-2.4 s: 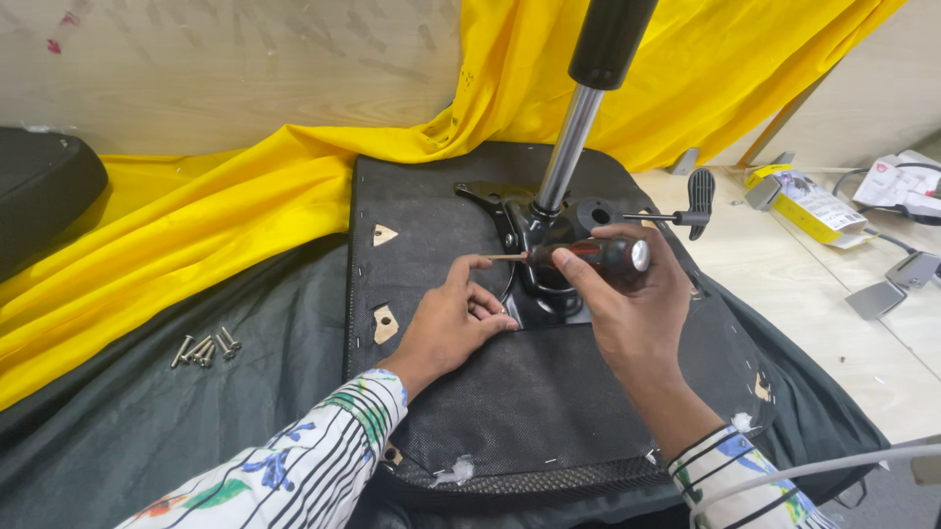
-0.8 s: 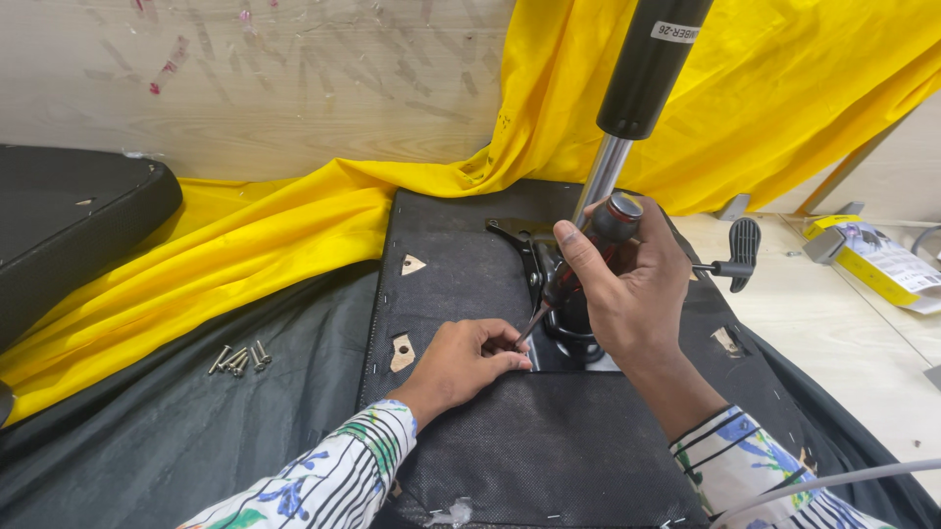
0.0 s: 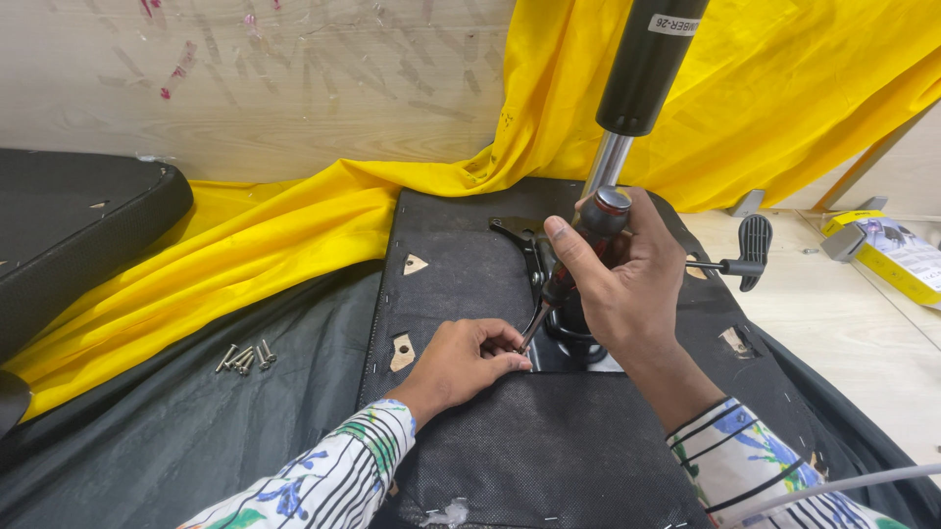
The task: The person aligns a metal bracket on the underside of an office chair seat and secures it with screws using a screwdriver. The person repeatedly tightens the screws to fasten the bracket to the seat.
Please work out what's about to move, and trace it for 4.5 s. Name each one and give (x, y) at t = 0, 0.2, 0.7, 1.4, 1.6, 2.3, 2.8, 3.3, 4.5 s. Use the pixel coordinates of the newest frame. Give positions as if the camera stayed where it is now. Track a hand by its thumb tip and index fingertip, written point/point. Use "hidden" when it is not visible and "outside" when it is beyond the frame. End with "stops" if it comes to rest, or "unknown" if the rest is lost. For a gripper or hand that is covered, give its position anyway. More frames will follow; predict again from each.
red and black screwdriver: (570, 267) (569, 268) (563, 267) (556, 268) (551, 271) (553, 272) (563, 270) (558, 264) (559, 271)
left hand: (525, 363)/(521, 351) (525, 365)/(522, 350) (527, 373)/(521, 350) (525, 372)/(519, 353) (524, 372)/(520, 352) (520, 382)/(525, 350) stops
right hand: (555, 225)/(582, 222) (553, 227)/(580, 223) (570, 229)/(606, 188) (584, 218)/(564, 190) (552, 208)/(557, 190) (597, 211)/(574, 187) (588, 200)/(566, 168) (590, 177)/(589, 135) (592, 191)/(561, 196)

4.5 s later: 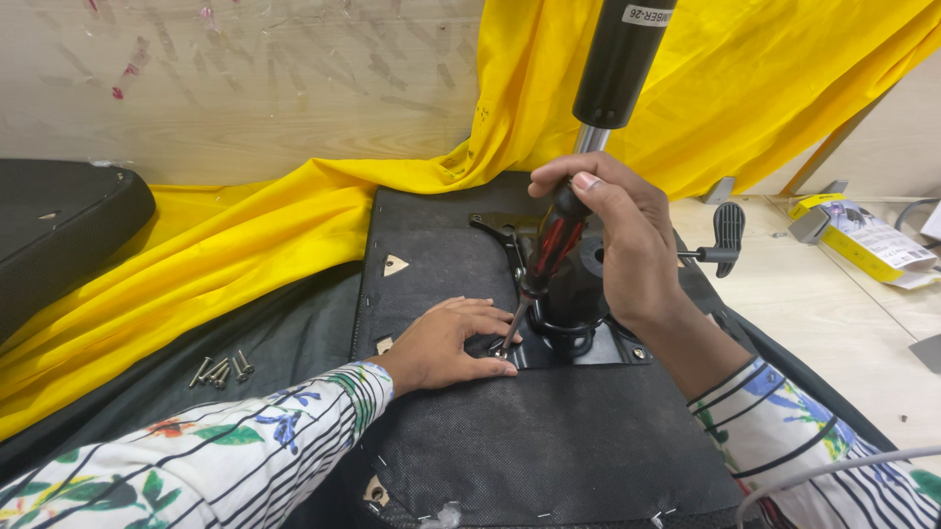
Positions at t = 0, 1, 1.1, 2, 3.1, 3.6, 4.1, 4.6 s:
red and black screwdriver: (544, 260) (528, 260) (530, 258) (534, 257) (531, 257) (526, 253) (544, 254) (526, 254)
left hand: (509, 375)/(512, 338) (510, 374)/(512, 341) (511, 374)/(513, 340) (512, 376)/(514, 339) (513, 370)/(501, 348) (512, 367)/(498, 349) (510, 372)/(500, 358) (511, 374)/(507, 360)
right hand: (575, 177)/(543, 184) (554, 191)/(526, 164) (563, 187)/(521, 177) (555, 192)/(531, 172) (535, 197)/(530, 176) (543, 189)/(529, 167) (564, 183)/(549, 161) (552, 190)/(528, 165)

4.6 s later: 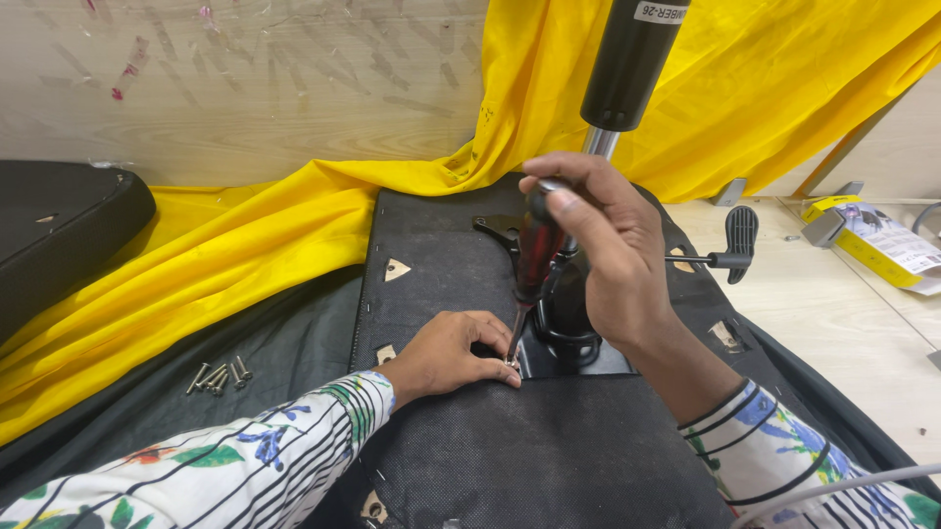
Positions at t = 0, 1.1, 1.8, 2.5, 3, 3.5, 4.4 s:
right hand: (559, 199)/(534, 173) (567, 183)/(537, 158) (560, 220)/(511, 187) (562, 179)/(521, 175) (545, 186)/(516, 173) (521, 192)/(523, 184) (567, 182)/(560, 157)

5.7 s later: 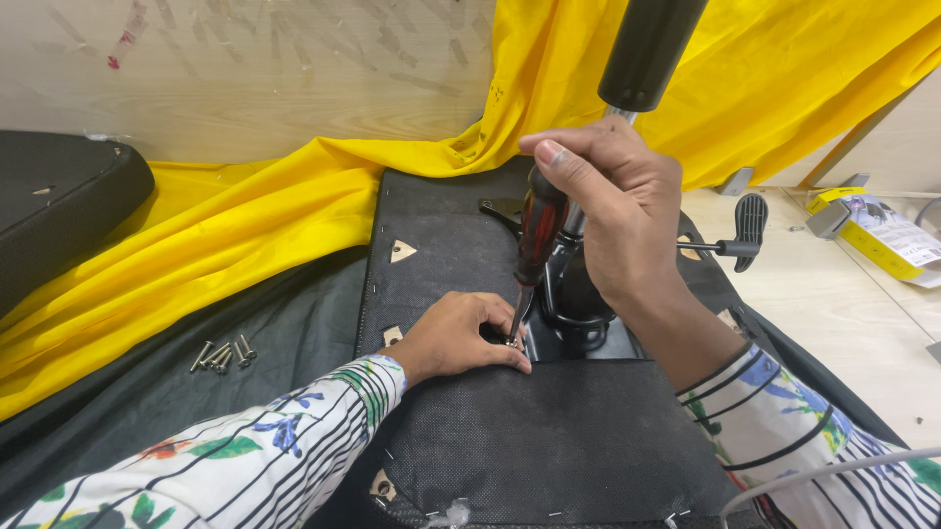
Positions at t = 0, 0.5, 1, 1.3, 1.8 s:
right hand: (547, 154)/(535, 152) (537, 168)/(543, 163) (582, 163)/(547, 151) (514, 168)/(522, 167) (565, 164)/(548, 162)

